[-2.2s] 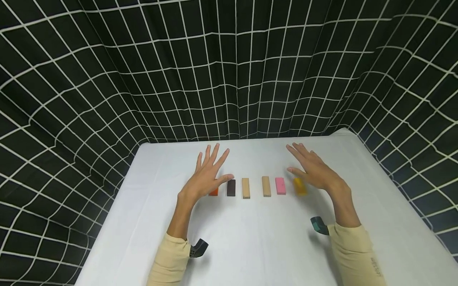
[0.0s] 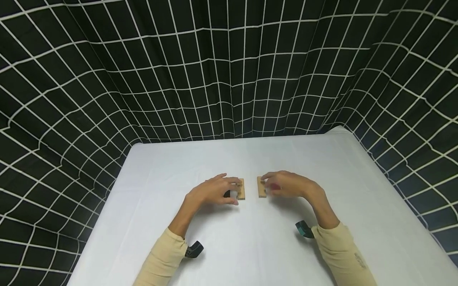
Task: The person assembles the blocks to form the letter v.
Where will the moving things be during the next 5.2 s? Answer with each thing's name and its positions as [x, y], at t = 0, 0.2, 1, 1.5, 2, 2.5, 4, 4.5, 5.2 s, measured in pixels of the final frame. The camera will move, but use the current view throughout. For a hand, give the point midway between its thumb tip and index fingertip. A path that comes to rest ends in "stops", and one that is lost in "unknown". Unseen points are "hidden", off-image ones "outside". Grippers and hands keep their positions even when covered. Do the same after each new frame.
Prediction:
left hand: [243, 198] [244, 202] [249, 205] stops
right hand: [273, 192] [272, 195] [268, 204] [266, 205] [265, 205] [266, 206] [281, 184] [278, 191] [278, 190]

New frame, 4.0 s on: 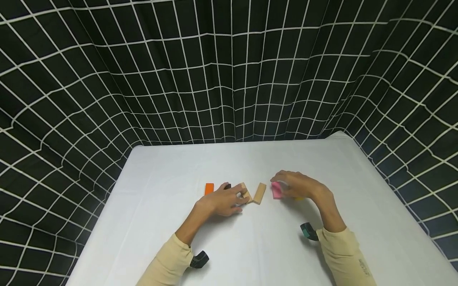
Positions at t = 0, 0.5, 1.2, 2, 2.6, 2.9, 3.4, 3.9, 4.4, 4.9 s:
pink block: [276, 191] [276, 191] [276, 191] [272, 171] [268, 172] [267, 176] stops
right hand: [282, 188] [279, 195] [279, 194] [274, 173] [270, 176] [270, 180] [273, 178] [269, 182] stops

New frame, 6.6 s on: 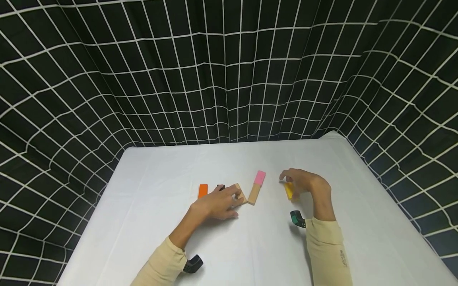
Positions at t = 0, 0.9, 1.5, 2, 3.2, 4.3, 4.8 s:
yellow block: [289, 191] [288, 189] [286, 185] [278, 171] [264, 167] stops
right hand: [292, 192] [293, 193] [289, 189] [279, 174] [269, 167] [270, 174] [269, 175]

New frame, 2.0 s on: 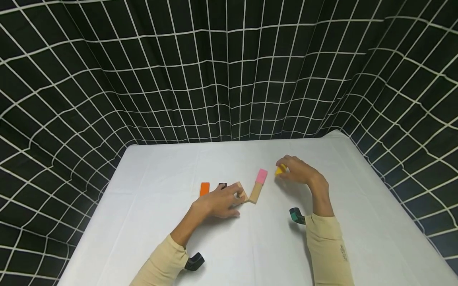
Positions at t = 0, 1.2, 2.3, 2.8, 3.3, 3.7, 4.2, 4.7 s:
yellow block: [281, 170] [266, 166] stops
right hand: [282, 173] [272, 166] [272, 173] stops

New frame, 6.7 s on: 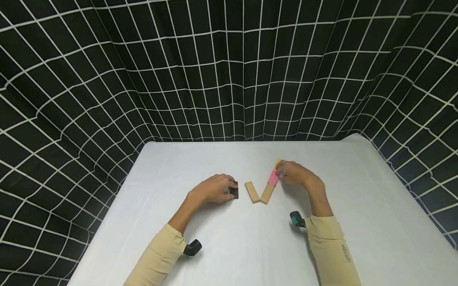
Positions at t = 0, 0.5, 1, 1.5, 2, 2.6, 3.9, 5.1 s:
dark brown block: [234, 190] [238, 180] [247, 171] [245, 175] stops
left hand: [240, 192] [244, 181] [253, 173] [251, 172] [251, 173] [253, 174] [254, 176] [236, 174]

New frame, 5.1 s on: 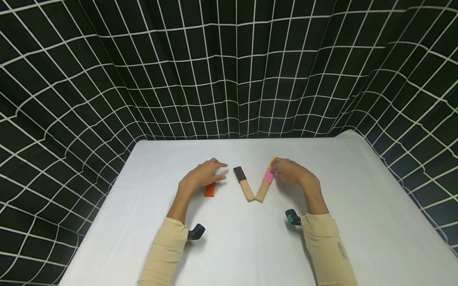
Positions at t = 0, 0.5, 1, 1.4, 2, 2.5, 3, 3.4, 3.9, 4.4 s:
orange block: [210, 189] [210, 189] [210, 189] [211, 189] [214, 184] [222, 171] [230, 161] [234, 161] stops
left hand: [230, 172] [221, 186] [217, 193] [218, 193] [222, 186] [230, 172] [237, 162] [241, 161] [242, 163] [242, 166]

